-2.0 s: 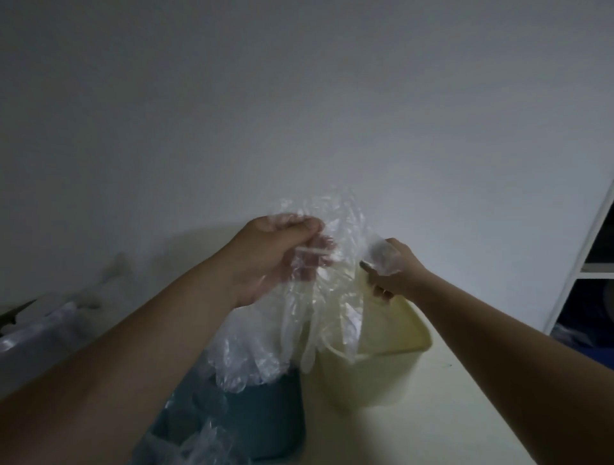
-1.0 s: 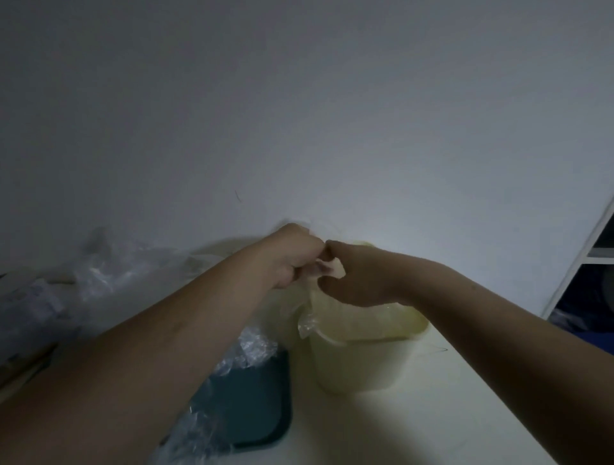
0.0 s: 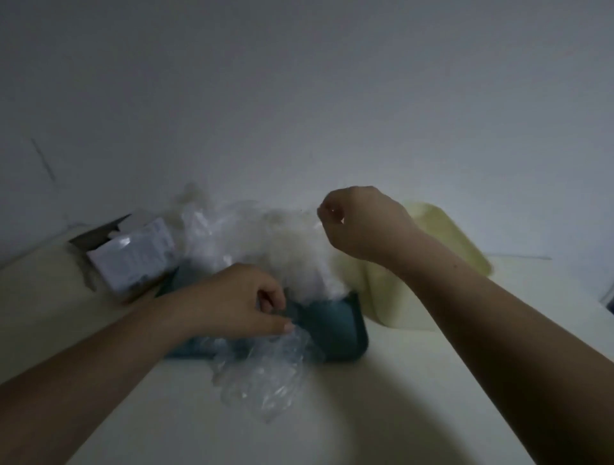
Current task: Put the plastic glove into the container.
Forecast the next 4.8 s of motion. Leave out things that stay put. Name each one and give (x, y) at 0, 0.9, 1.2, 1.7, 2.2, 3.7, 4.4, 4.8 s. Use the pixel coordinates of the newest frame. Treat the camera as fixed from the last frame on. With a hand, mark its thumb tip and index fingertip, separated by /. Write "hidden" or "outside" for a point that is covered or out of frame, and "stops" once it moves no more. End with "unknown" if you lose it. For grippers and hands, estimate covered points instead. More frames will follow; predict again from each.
clear plastic glove: (264, 369) (231, 266) (215, 264) (216, 264) (224, 266) (182, 273) (205, 258) (252, 250)
left hand: (294, 327)/(283, 317) (253, 239)/(255, 243) (226, 213)/(217, 198) (221, 229)/(225, 229) (221, 231)/(220, 234) (206, 240)/(208, 237) (204, 225)/(213, 220) (203, 256)/(211, 251)
right hand: (322, 207)/(325, 218) (277, 215)/(273, 222) (270, 216)/(261, 220) (272, 208)/(264, 227) (277, 218)/(272, 226) (241, 235)/(237, 239) (256, 223)/(245, 226) (295, 195)/(286, 194)

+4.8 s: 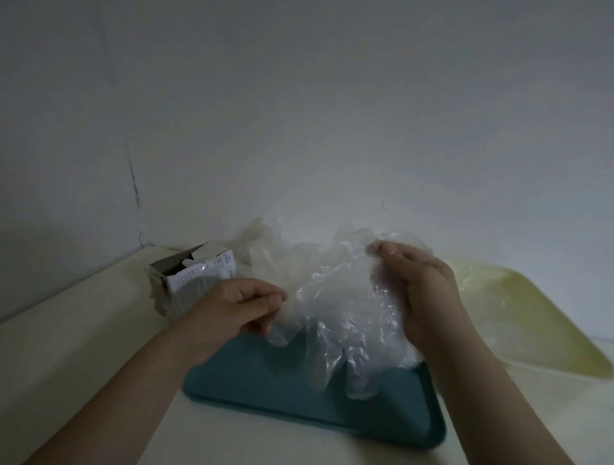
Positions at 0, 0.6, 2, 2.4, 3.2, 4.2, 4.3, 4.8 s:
clear plastic glove: (345, 312) (431, 320) (510, 326) (473, 307) hidden hidden hidden hidden
clear plastic glove: hidden hidden hidden hidden hidden (337, 324) (340, 323) (324, 310)
left hand: (277, 302)/(286, 298) (408, 292)/(411, 286) (477, 275)/(481, 267) (438, 257)/(444, 253) (365, 327)/(365, 314) (328, 298)/(307, 308) (330, 298)/(308, 304) (326, 292)/(315, 277)
right hand: (382, 253)/(372, 250) (461, 244)/(447, 247) (510, 274)/(493, 263) (456, 341)/(447, 327) (413, 330)/(413, 323) (345, 299)/(363, 263) (342, 307)/(353, 264) (325, 350)/(322, 319)

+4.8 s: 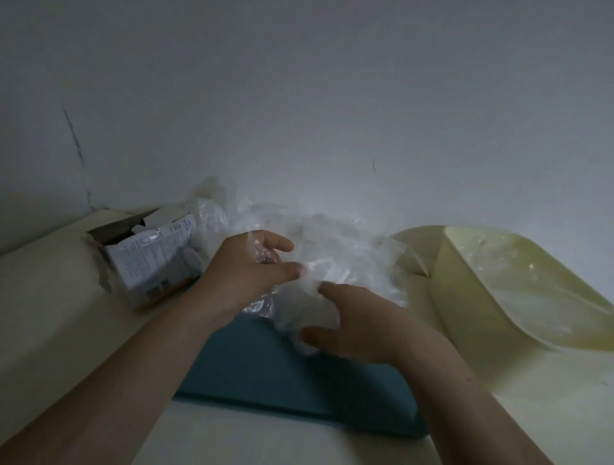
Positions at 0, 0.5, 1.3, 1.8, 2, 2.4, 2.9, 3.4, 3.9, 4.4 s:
clear plastic glove: (302, 288) (303, 267) (363, 281) (353, 330) (360, 331) (382, 342) (392, 340) (352, 311) (351, 303) (343, 312)
left hand: (304, 266)/(292, 248) (269, 202)/(276, 212) (302, 231)/(291, 212) (329, 283)/(331, 285) (335, 284)/(335, 286) (321, 281)/(352, 266) (319, 252)/(322, 263) (301, 201)/(311, 207) (286, 191)/(317, 226) (319, 222)/(312, 232)
right hand: (302, 334)/(300, 297) (323, 262)/(341, 300) (371, 250)/(367, 220) (364, 240)/(352, 256) (350, 264)/(339, 272) (378, 271)/(373, 282) (385, 281)/(382, 291) (386, 282)/(375, 288) (381, 265)/(370, 268) (386, 252)/(374, 263)

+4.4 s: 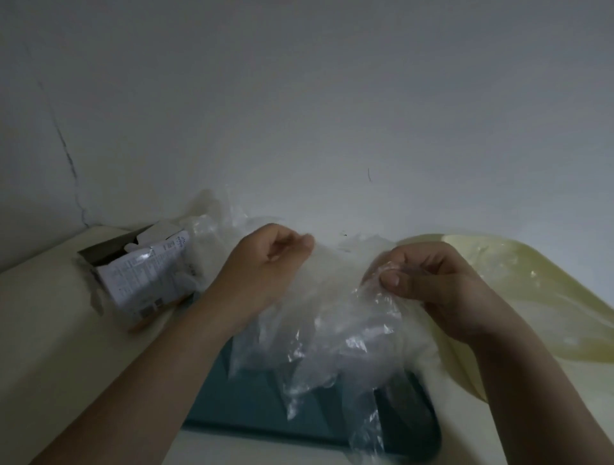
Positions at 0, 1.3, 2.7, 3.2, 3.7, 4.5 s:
clear plastic glove: (341, 331) (337, 334) (529, 295) (486, 281) (505, 302) (476, 291)
left hand: (314, 237)/(307, 246) (290, 258)/(280, 226) (407, 240)/(408, 244) (477, 198)/(491, 200) (483, 268)/(492, 257) (395, 327)/(392, 305)
right hand: (383, 269)/(371, 279) (386, 281)/(368, 288) (574, 201)/(569, 212) (517, 261)/(516, 270) (533, 241)/(527, 232) (451, 320)/(456, 306)

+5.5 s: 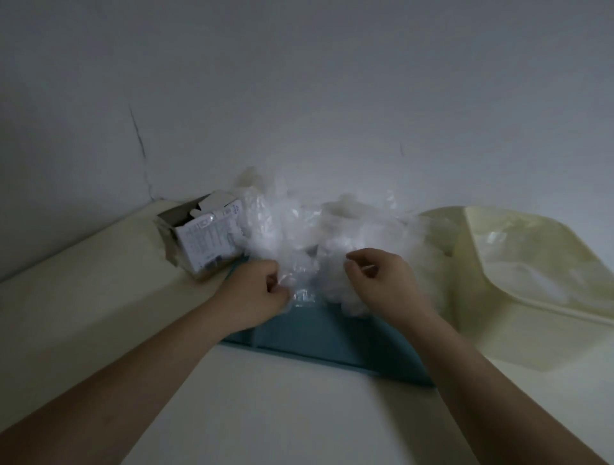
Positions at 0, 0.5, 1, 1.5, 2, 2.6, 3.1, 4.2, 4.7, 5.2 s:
clear plastic glove: (297, 280) (338, 229) (340, 238) (346, 253) (343, 248) (341, 274) (348, 274) (440, 341) (399, 292) (372, 298)
left hand: (289, 289)/(275, 295) (322, 244)/(320, 240) (319, 245)/(326, 236) (364, 262)/(350, 215) (340, 237)/(332, 239) (335, 245)/(341, 225) (326, 234)/(324, 234) (364, 259)/(373, 261) (354, 201)/(356, 203) (329, 188)/(348, 220)
right hand: (349, 261)/(347, 264) (333, 239)/(357, 191) (359, 227)/(353, 232) (373, 223)/(361, 220) (373, 209)/(359, 227) (361, 248)/(347, 243) (358, 243)/(358, 251) (435, 292)/(433, 306) (424, 251)/(413, 260) (379, 252)/(379, 258)

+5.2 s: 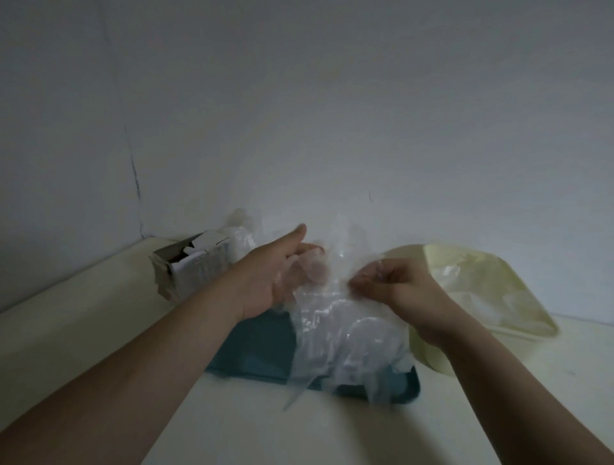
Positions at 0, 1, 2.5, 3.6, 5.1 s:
clear plastic glove: (345, 321) (322, 341) (370, 310) (470, 300) hidden
left hand: (310, 230)/(325, 256) (329, 286)/(339, 286) (397, 235)/(405, 235) (482, 253)/(479, 254) (316, 277)/(320, 282)
right hand: (351, 283)/(350, 287) (330, 301)/(318, 297) (432, 224)/(428, 232) (490, 274)/(483, 261) (357, 294)/(362, 273)

